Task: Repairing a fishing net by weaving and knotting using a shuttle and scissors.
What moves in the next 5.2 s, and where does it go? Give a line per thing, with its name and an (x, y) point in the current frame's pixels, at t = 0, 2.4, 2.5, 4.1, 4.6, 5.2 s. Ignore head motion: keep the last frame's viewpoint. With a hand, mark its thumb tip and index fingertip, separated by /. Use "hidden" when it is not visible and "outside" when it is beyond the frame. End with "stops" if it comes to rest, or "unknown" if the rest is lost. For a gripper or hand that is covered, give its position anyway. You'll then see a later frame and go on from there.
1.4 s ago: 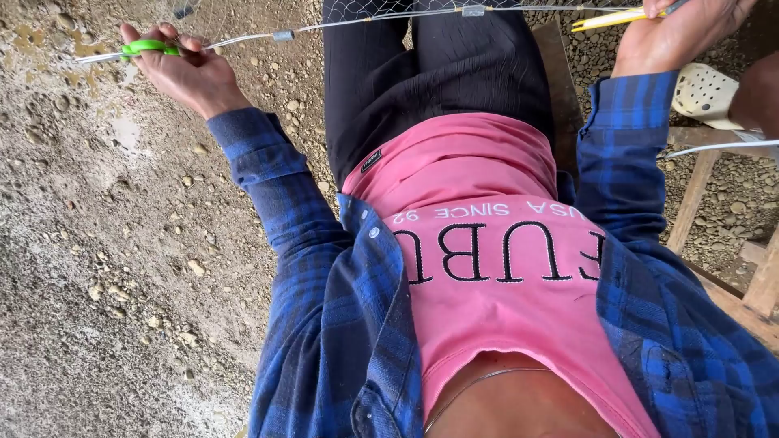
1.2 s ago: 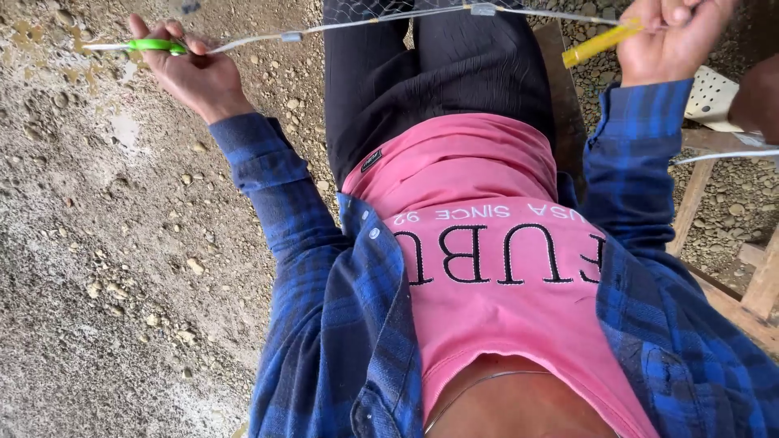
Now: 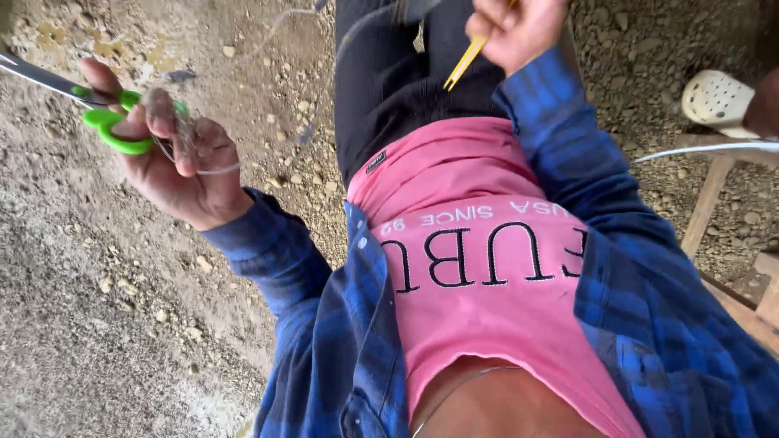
green-handled scissors: (83, 100) hidden (335, 42) hidden (435, 44) (502, 85)
yellow netting shuttle: (471, 54) (528, 81) (537, 70) (526, 82) (524, 78) (539, 51)
fishing net with weighted line: (383, 12) (489, 41) (497, 35) (495, 48) (492, 42) (501, 27)
right hand: outside/(525, 1) (560, 32)/(518, 12) (562, 21)/(535, 24) (533, 20)/(513, 42) (537, 16)/(506, 41) (545, 17)/(533, 44)

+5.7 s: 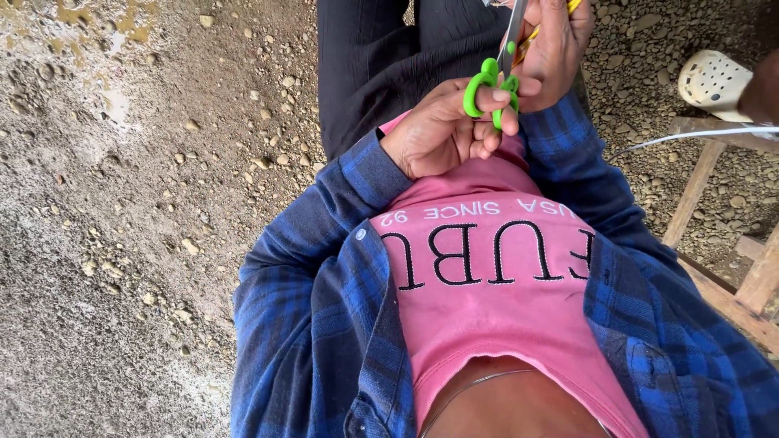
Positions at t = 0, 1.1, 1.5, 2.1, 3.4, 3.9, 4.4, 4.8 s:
green-handled scissors: (505, 63) (501, 63) (483, 63) (472, 51) (454, 48) (478, 87) (584, 31) (574, 53)
yellow netting shuttle: (538, 32) (542, 32) (530, 49) (524, 51) (526, 54) (569, 18) outside outside
fishing net with weighted line: (495, 4) (492, 3) (490, 3) (481, 1) (480, 5) hidden hidden hidden
left hand: (506, 96)/(538, 89) (503, 97)/(534, 92) (479, 99)/(489, 78) (446, 87)/(443, 34) (430, 75)/(430, 25) (442, 82)/(464, 65) outside/(563, 1) (567, 62)/(561, 72)
right hand: (533, 9)/outside outside outside outside outside unknown

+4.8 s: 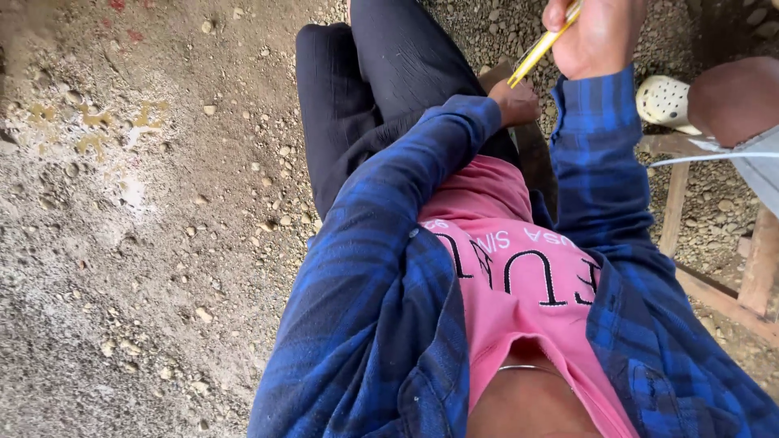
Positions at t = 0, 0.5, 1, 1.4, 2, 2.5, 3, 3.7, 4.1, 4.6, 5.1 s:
green-handled scissors: (526, 101) (520, 124) hidden hidden hidden hidden hidden hidden hidden hidden hidden
yellow netting shuttle: (544, 43) (547, 59) (487, 96) (416, 94) (365, 114) (386, 121) (418, 99) (462, 71) (491, 74) (407, 112) (417, 92)
fishing net with weighted line: hidden (520, 9) (455, 60) (461, 72) (444, 80) (458, 77) (458, 76) (449, 76) (444, 75) (441, 83) (439, 90)
left hand: (526, 106)/(523, 114) (521, 111)/(517, 116) (480, 119)/(482, 74) (398, 118)/(413, 98) (356, 122)/(388, 81) (395, 108)/(380, 114) (391, 80)/(396, 76) (274, 84)/(278, 105) (452, 100)/(458, 76) (408, 113)/(418, 92) (410, 103)/(430, 84)
right hand: outside outside/(583, 6) (503, 44)/(496, 54) (513, 59)/(503, 55) (485, 68)/(477, 74) (483, 63)/(484, 73) (475, 73)/(480, 66) (498, 48)/(499, 62) (477, 65)/(478, 65) (476, 73)/(488, 62) (451, 89)/(464, 84)

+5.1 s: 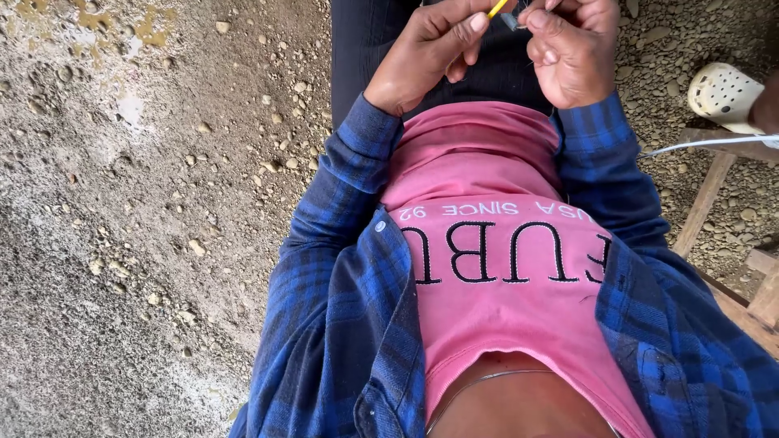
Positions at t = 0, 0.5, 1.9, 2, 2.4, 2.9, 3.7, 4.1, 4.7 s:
yellow netting shuttle: (494, 10) (503, 43) (440, 54) (435, 56) (427, 64) (440, 57) (463, 44) (504, 41) (649, 172)
fishing net with weighted line: (515, 15) (548, 7) (475, 3) (468, 10) (463, 18) (474, 29) (488, 29) (492, 17) (496, 28)
left hand: (484, 22)/(510, 1) (457, 60)/(505, 16) outside/(453, 5) outside/(448, 9) outside/(442, 14) (429, 13)/(421, 26) (438, 50)/(455, 30) (470, 49)/(499, 30) (611, 147)/(635, 140)
right hand: (531, 14)/(548, 11) outside/(540, 14) unknown

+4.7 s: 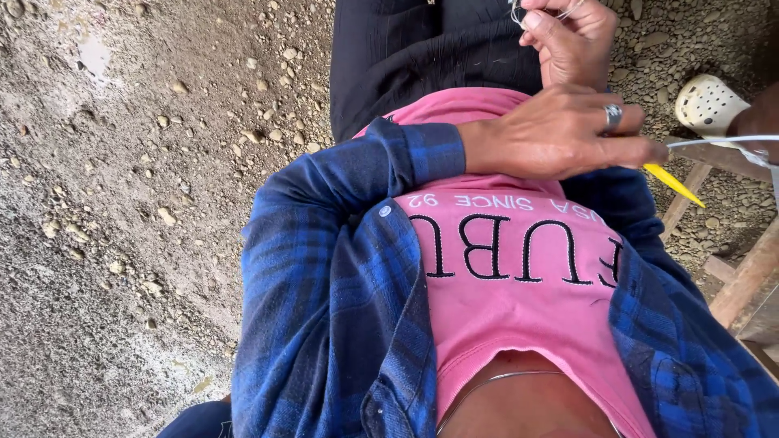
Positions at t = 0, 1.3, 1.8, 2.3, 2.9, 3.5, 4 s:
yellow netting shuttle: (667, 180) (766, 270) (769, 281) outside outside stops
fishing net with weighted line: (520, 11) (499, 5) (498, 3) (489, 2) stops
left hand: (630, 150)/(658, 146) (729, 247)/outside (732, 260)/outside (749, 291)/outside (759, 301)/outside (765, 304)/outside (764, 300)/outside
right hand: (527, 12)/(530, 3) (504, 14)/(506, 10) (504, 15)/(503, 7) (495, 10)/(493, 4) (490, 17)/(486, 9) (489, 17)/(485, 13) (487, 27)/(485, 16)

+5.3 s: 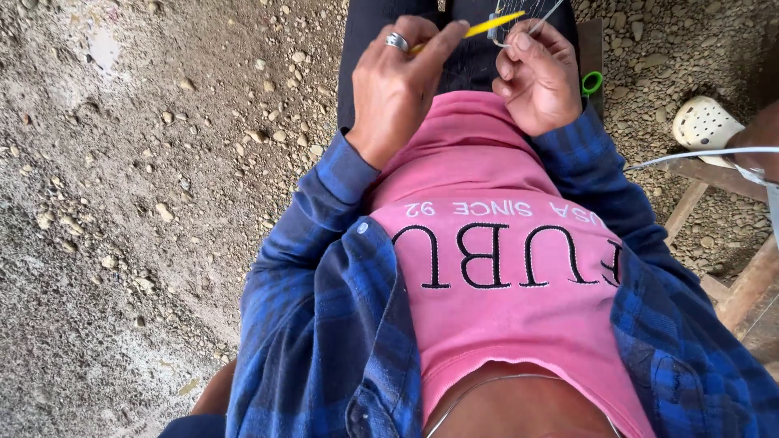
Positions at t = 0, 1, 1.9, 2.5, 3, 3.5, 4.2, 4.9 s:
yellow netting shuttle: (477, 28) (526, 3) (501, 39) (388, 112) (404, 104) (401, 112) (390, 112) (467, 42)
fishing net with weighted line: (512, 18) outside (493, 7) (499, 10) (494, 9) (492, 12) (497, 18) (503, 19)
left hand: (435, 45)/(462, 16) (485, 30)/outside (483, 28)/(517, 20) (397, 124)/(419, 126) (389, 109)/(405, 86) (379, 114)/(398, 97) (371, 116)/(390, 102) (431, 59)/(454, 36)
right hand: (518, 34)/(520, 36) (502, 21)/(506, 29) (492, 16)/(492, 22) (501, 25)/(502, 32) (501, 13)/(501, 20) (505, 18)/(514, 24) (511, 25)/(521, 32) (501, 38)/(508, 36)

